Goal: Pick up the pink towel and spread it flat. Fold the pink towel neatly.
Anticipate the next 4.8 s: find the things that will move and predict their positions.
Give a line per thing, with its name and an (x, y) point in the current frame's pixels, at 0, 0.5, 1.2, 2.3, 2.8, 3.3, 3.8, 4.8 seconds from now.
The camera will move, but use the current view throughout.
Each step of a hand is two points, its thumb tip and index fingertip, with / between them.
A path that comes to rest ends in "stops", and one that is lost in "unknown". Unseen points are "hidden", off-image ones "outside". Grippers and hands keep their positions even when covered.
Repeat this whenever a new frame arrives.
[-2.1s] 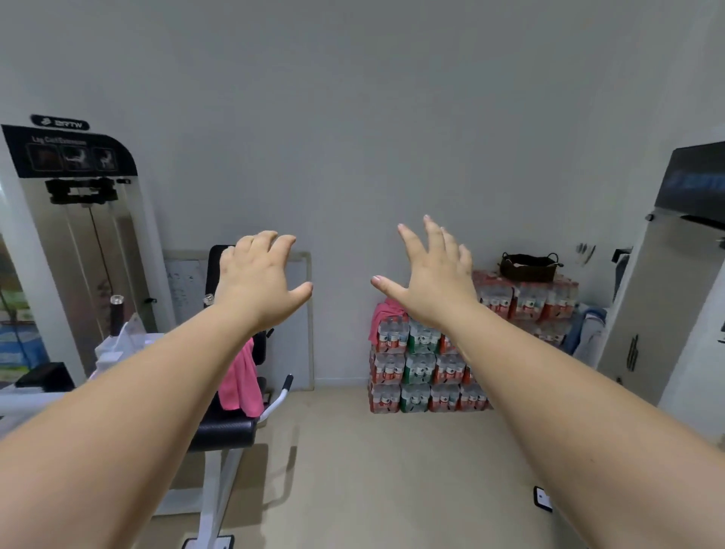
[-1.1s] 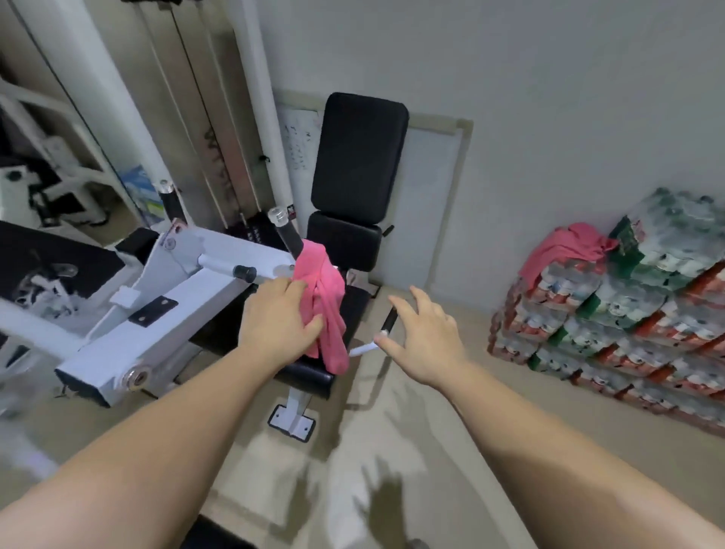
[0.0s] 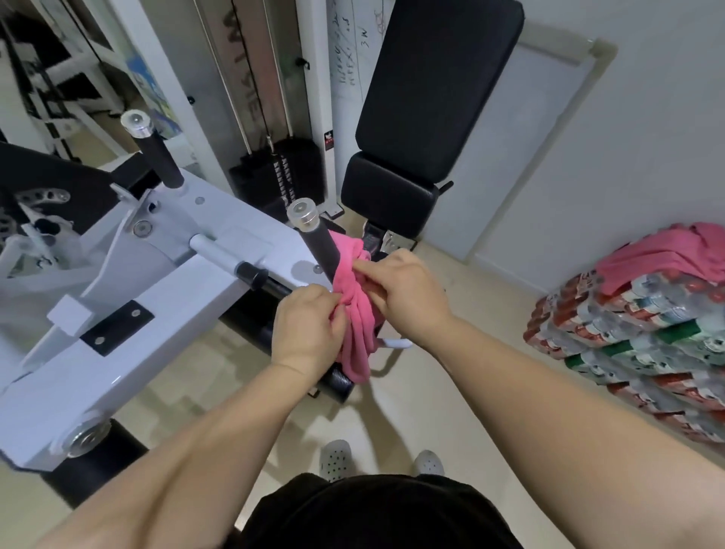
pink towel: (356, 308) (401, 331) (649, 469) outside outside outside outside outside
left hand: (339, 306)/(341, 308) (405, 299)/(410, 303) outside outside outside outside outside outside
right hand: (364, 280)/(353, 268) (427, 298)/(435, 299) outside outside outside outside outside outside

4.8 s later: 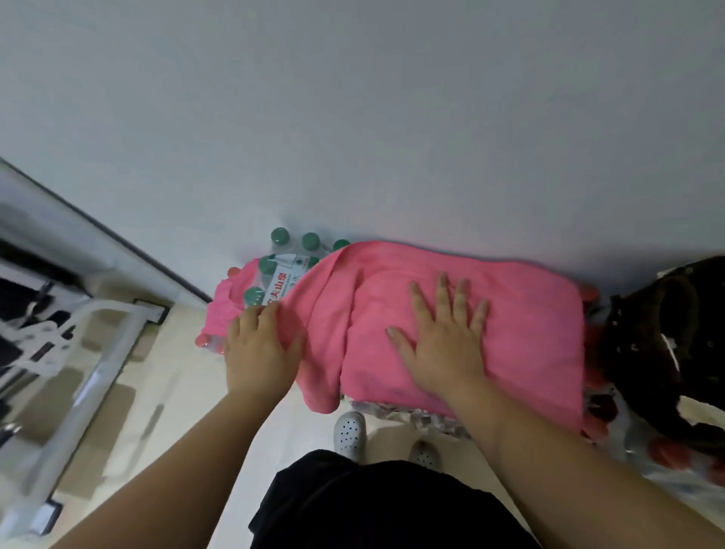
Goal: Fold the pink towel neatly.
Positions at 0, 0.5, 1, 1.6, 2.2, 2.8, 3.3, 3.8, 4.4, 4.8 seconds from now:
pink towel: (425, 334) (411, 329) (367, 318) (338, 314) (339, 310) (322, 310) (372, 332) (442, 333) (473, 336) (470, 349)
left hand: (299, 335)/(277, 313) (243, 291)/(249, 294) (261, 253)/(251, 244) (242, 281)/(261, 260) (221, 318)/(204, 323) (195, 331)/(192, 326) (329, 358)/(327, 344) (441, 393)/(452, 390) (531, 415)/(526, 406) (404, 348)/(403, 348)
right hand: (391, 324)/(416, 282) (389, 327)/(414, 281) (384, 323)/(411, 279) (231, 267)/(255, 244) (220, 235)/(249, 220) (227, 224)/(242, 211) (348, 221)/(356, 214) (459, 278)/(472, 263) (508, 291)/(538, 273) (432, 292)/(453, 254)

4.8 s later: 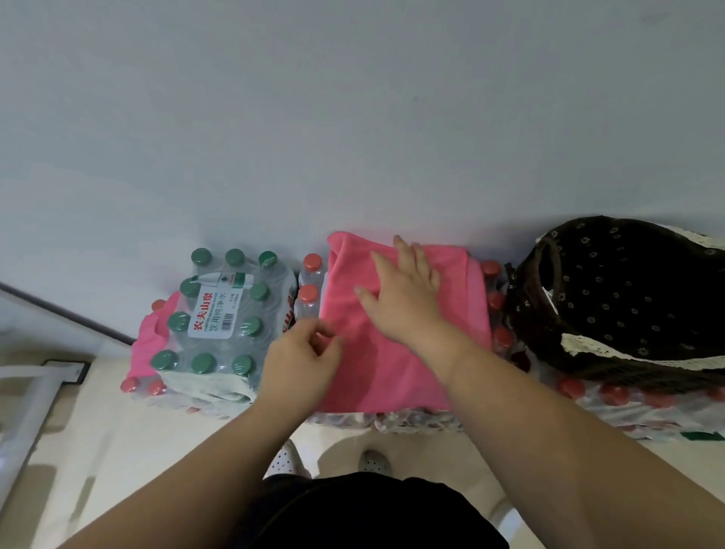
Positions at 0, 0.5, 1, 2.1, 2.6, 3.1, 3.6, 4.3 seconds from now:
pink towel: (399, 331) (397, 326) (339, 321) (229, 322) (254, 319) (257, 323) (246, 319) (255, 320)
left hand: (338, 340)/(336, 340) (314, 381)/(305, 390) (230, 388)/(222, 390) (164, 341)/(148, 338) (263, 367)/(240, 375) (267, 378)/(254, 375) (233, 381)/(228, 379) (314, 389)/(303, 387)
right hand: (359, 284)/(374, 247) (309, 275)/(336, 250) (228, 274)/(268, 229) (248, 281)/(283, 256) (283, 298)/(306, 262) (269, 283)/(283, 257) (269, 243)/(273, 233) (331, 260)/(332, 242)

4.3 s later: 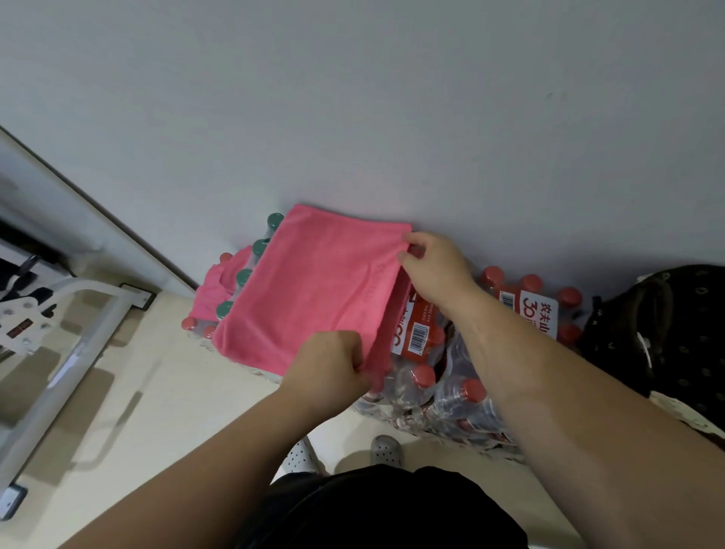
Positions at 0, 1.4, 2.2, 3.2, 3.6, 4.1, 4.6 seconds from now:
pink towel: (317, 294) (315, 318) (325, 325) (319, 382) (341, 406) (325, 382) (326, 341)
left hand: (361, 375)/(349, 370) (268, 347)/(265, 338) (280, 270)/(307, 260) (250, 343)/(236, 328) (254, 330)/(227, 336) (242, 310)/(239, 319) (258, 261)/(260, 260)
right hand: (401, 251)/(405, 233) (324, 353)/(351, 304) (386, 290)/(390, 289) (420, 379)/(419, 372) (466, 408)/(463, 403) (452, 377)/(445, 375) (423, 310)/(412, 290)

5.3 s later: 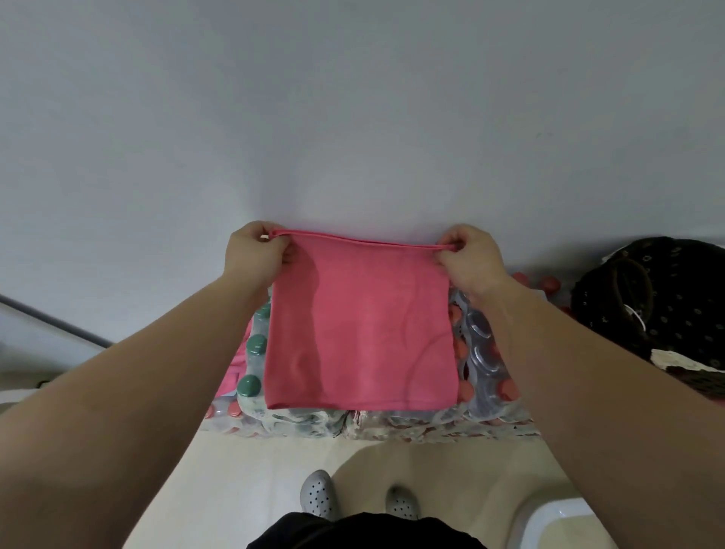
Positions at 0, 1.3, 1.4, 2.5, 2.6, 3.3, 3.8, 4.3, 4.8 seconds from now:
pink towel: (362, 324) (360, 363) (360, 359) (350, 327) (350, 328) (357, 327) (410, 322) (421, 327) (423, 329)
left hand: (283, 243)/(289, 236) (320, 361)/(305, 322) (334, 359)/(309, 316) (291, 334)/(288, 303) (290, 333)/(288, 308) (290, 315)/(286, 309) (394, 293)/(399, 278) (420, 316)/(428, 294) (446, 329)/(425, 287)
right hand: (443, 260)/(436, 250) (387, 353)/(398, 312) (381, 351)/(401, 308) (330, 320)/(359, 284) (329, 320)/(358, 284) (323, 328)/(353, 292) (451, 299)/(446, 282) (435, 317)/(430, 301) (447, 342)/(445, 315)

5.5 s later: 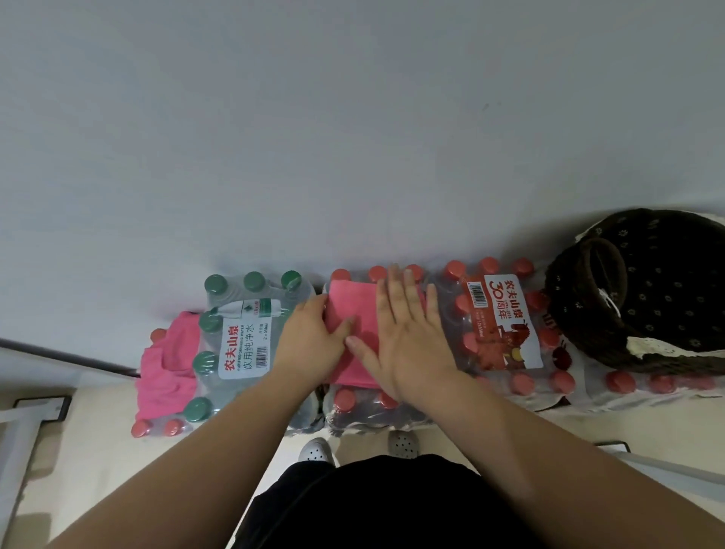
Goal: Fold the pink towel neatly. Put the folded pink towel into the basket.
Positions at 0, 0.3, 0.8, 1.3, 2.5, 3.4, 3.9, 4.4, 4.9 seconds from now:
pink towel: (368, 332) (365, 333) (362, 319) (400, 323) (398, 325) (436, 306) (649, 261) (615, 287) (607, 300)
left hand: (351, 318)/(335, 308) (357, 320)/(337, 314) (343, 306)/(329, 292) (405, 299)/(396, 287) (409, 319)/(403, 278) (443, 321)/(448, 264) (665, 279)/(663, 217) (640, 298)/(612, 251) (623, 305)/(614, 254)
right hand: (351, 334)/(387, 276) (350, 345)/(391, 286) (359, 358)/(382, 299) (420, 306)/(422, 273) (406, 323)/(405, 284) (452, 285)/(454, 276) (673, 231)/(682, 210) (632, 279)/(604, 260) (613, 305)/(593, 266)

